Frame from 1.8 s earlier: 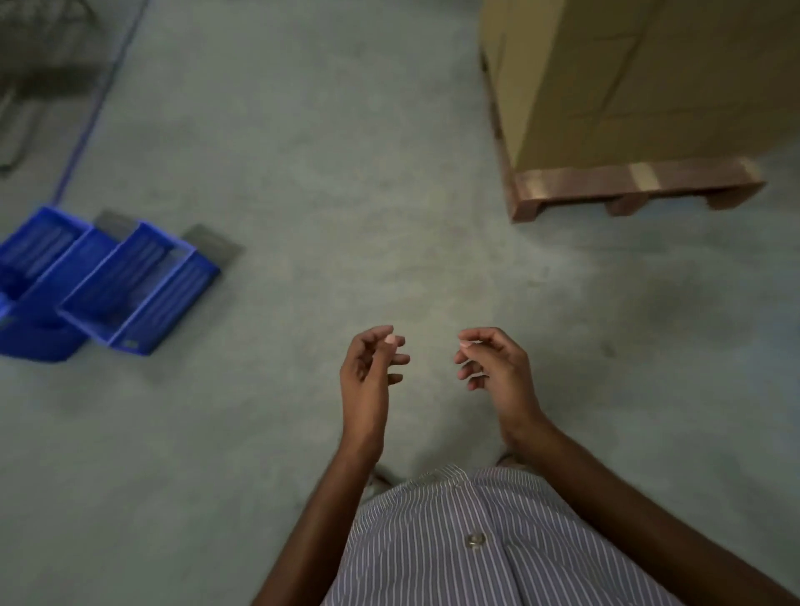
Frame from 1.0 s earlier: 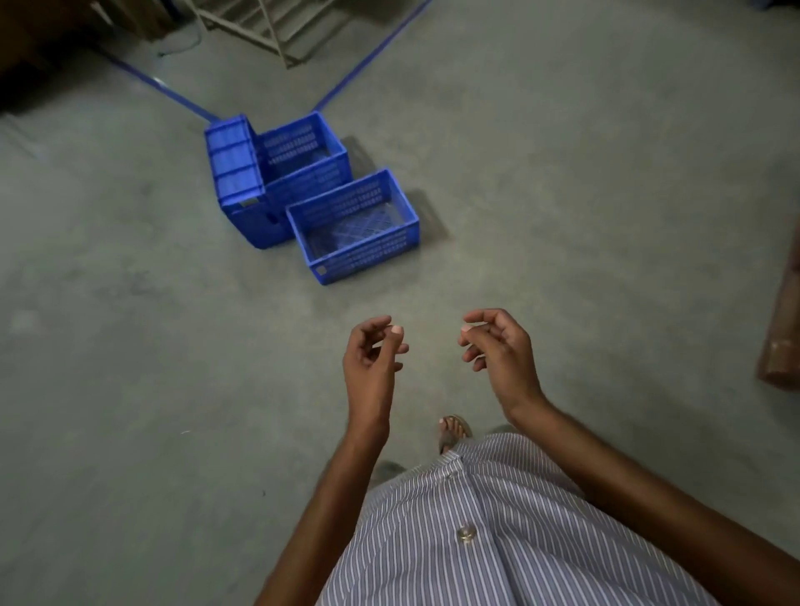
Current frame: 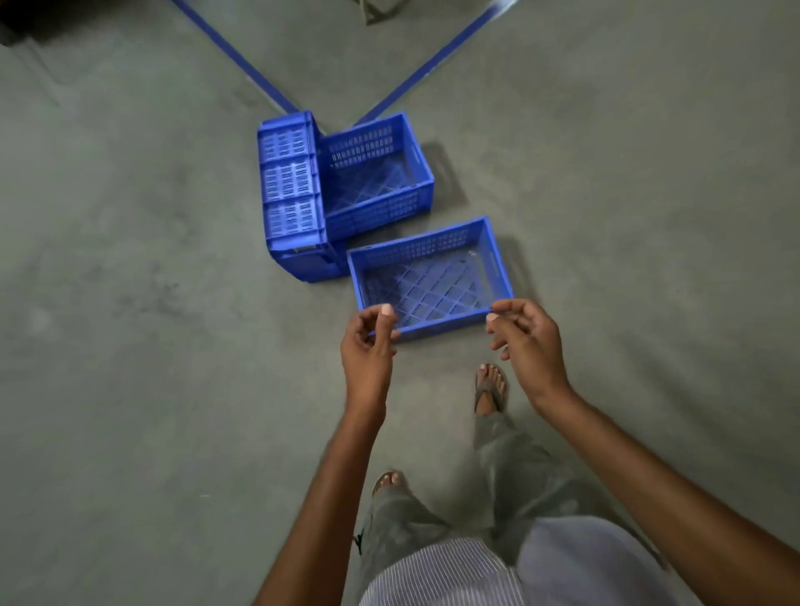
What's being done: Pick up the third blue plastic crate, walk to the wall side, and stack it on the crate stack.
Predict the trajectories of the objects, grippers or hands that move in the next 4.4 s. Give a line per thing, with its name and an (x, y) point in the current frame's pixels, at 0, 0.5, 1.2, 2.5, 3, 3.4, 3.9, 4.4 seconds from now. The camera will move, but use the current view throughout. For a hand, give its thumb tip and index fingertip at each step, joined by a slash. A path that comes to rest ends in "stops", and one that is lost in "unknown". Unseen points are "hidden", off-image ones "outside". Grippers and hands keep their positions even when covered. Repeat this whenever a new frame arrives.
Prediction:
blue plastic crate: (430, 281) (430, 281) (440, 277) (449, 251) (444, 256) (434, 250) (459, 236) (509, 215)
left hand: (386, 305)/(390, 310) (386, 271)/(387, 271) (351, 285)/(360, 290) (435, 189)/(425, 209) (422, 193)/(414, 214) (392, 178)/(386, 212) (361, 163)/(368, 193) (391, 113)/(397, 159)
right hand: (491, 314)/(492, 308) (442, 258)/(442, 255) (406, 284)/(406, 284) (530, 256)/(534, 267) (532, 251)/(517, 263) (540, 233)/(524, 249) (573, 171)/(564, 196) (690, 130)/(673, 168)

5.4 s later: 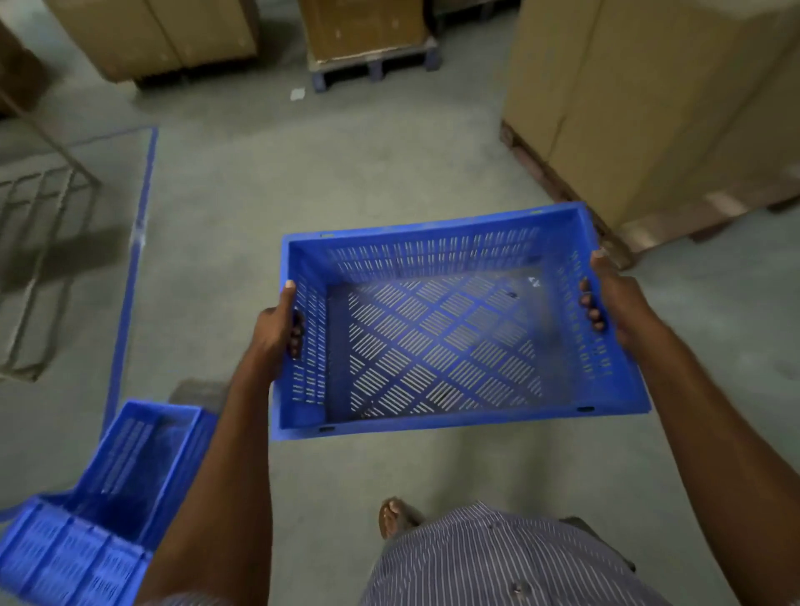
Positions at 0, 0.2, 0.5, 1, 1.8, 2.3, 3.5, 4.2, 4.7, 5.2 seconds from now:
blue plastic crate: (448, 327) (559, 329) (716, 336) outside outside outside outside outside outside outside
left hand: (304, 278)/(310, 319) (427, 251)/(424, 292) (584, 216)/(576, 248) (761, 166)/(740, 196) outside outside outside outside outside outside
right hand: (604, 252)/(593, 288) (760, 274)/(739, 312) outside outside outside outside outside outside outside outside

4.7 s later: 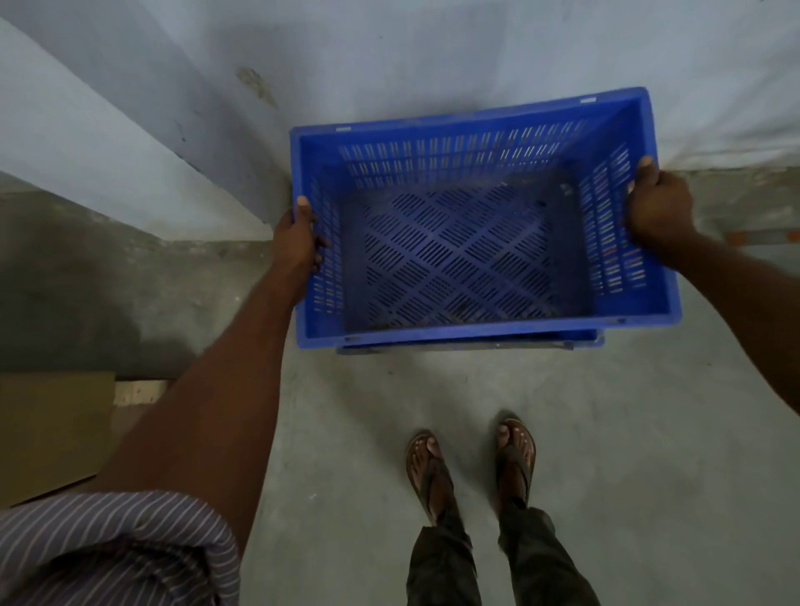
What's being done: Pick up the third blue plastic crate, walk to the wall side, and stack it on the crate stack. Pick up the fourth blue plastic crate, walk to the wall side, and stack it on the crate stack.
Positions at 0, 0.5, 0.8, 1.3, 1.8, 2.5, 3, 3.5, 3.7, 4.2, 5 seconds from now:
blue plastic crate: (478, 227) (467, 232) (467, 238) (465, 249) (471, 252) (470, 253) (471, 249) (448, 273) stops
left hand: (300, 200)/(317, 226) (302, 209)/(320, 237) (305, 211)/(325, 239) (308, 215)/(322, 245) (306, 214)/(315, 243) (369, 302)/(315, 275) (374, 311)/(326, 274) outside/(311, 569) outside unknown
right hand: (653, 146)/(631, 200) (653, 160)/(635, 204) (655, 167)/(634, 207) (650, 180)/(645, 214) (650, 191)/(640, 220) (592, 311)/(634, 276) (578, 321)/(616, 290) outside outside unknown

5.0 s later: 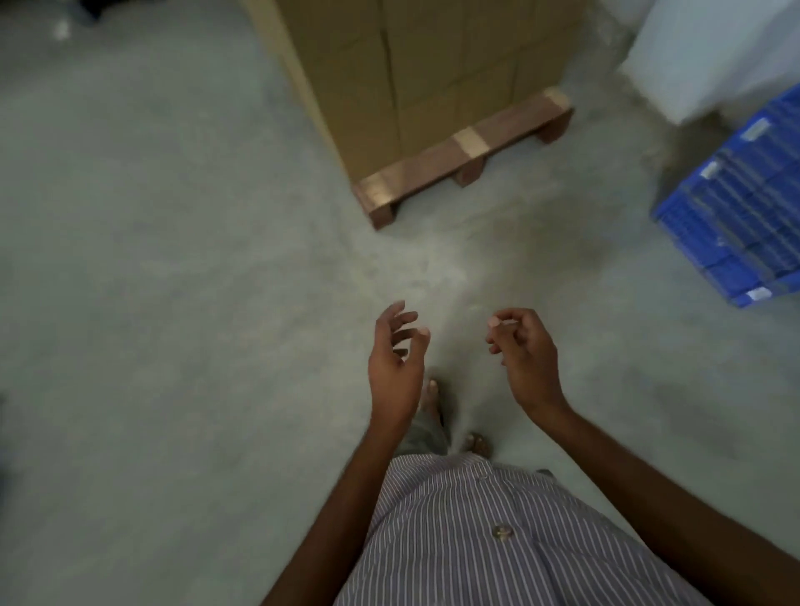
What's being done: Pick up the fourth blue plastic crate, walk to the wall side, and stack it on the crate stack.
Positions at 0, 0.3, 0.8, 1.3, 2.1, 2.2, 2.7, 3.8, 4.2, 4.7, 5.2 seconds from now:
left hand: (422, 330)/(406, 307) (268, 434)/(259, 420) outside outside outside outside outside outside outside outside outside
right hand: (492, 323)/(495, 322) (338, 404)/(341, 408) outside/(9, 538) outside outside outside outside outside outside outside outside

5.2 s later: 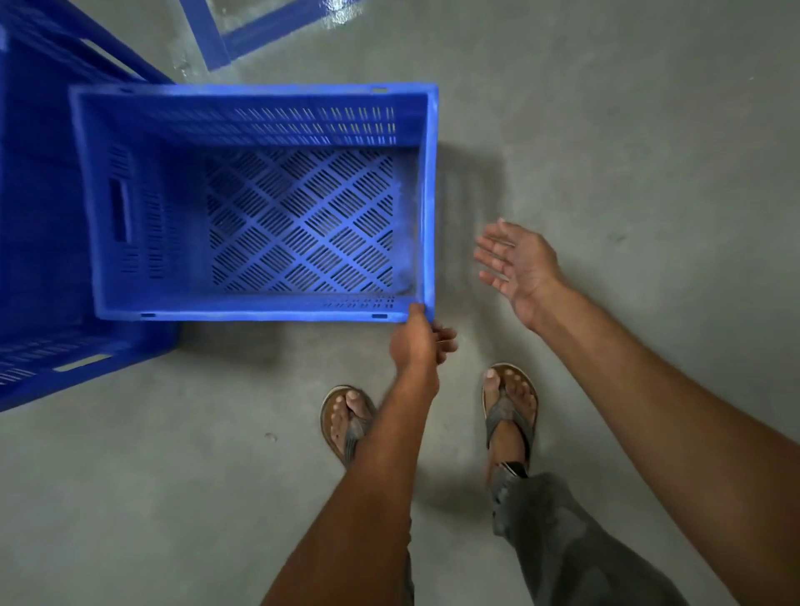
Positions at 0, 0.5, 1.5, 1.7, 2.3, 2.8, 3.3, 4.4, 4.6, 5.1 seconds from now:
blue plastic crate: (262, 206) (263, 203) (324, 191) (328, 205) hidden hidden hidden hidden hidden hidden
left hand: (416, 306)/(439, 326) (437, 296)/(422, 301) (406, 359)/(426, 343) (285, 318)/(308, 300) outside/(84, 308) outside unknown
right hand: (496, 224)/(478, 231) (542, 226)/(526, 229) (339, 84)/(385, 118) (336, 88)/(397, 120) unknown

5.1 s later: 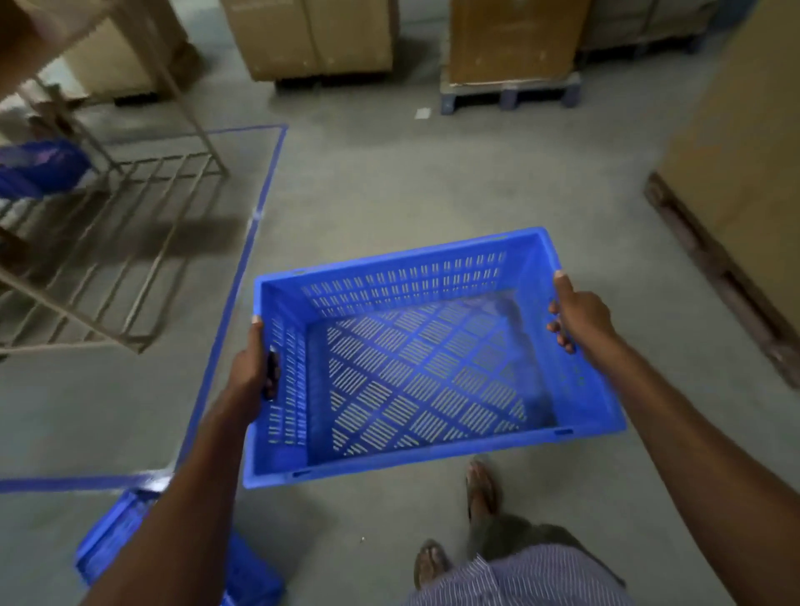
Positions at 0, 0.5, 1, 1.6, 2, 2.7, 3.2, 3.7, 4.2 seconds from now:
blue plastic crate: (422, 356) (760, 498) outside outside outside outside outside outside outside
left hand: (267, 312)/(282, 362) (582, 315)/(563, 366) outside outside outside outside outside outside outside
right hand: (567, 275)/(558, 317) outside outside unknown

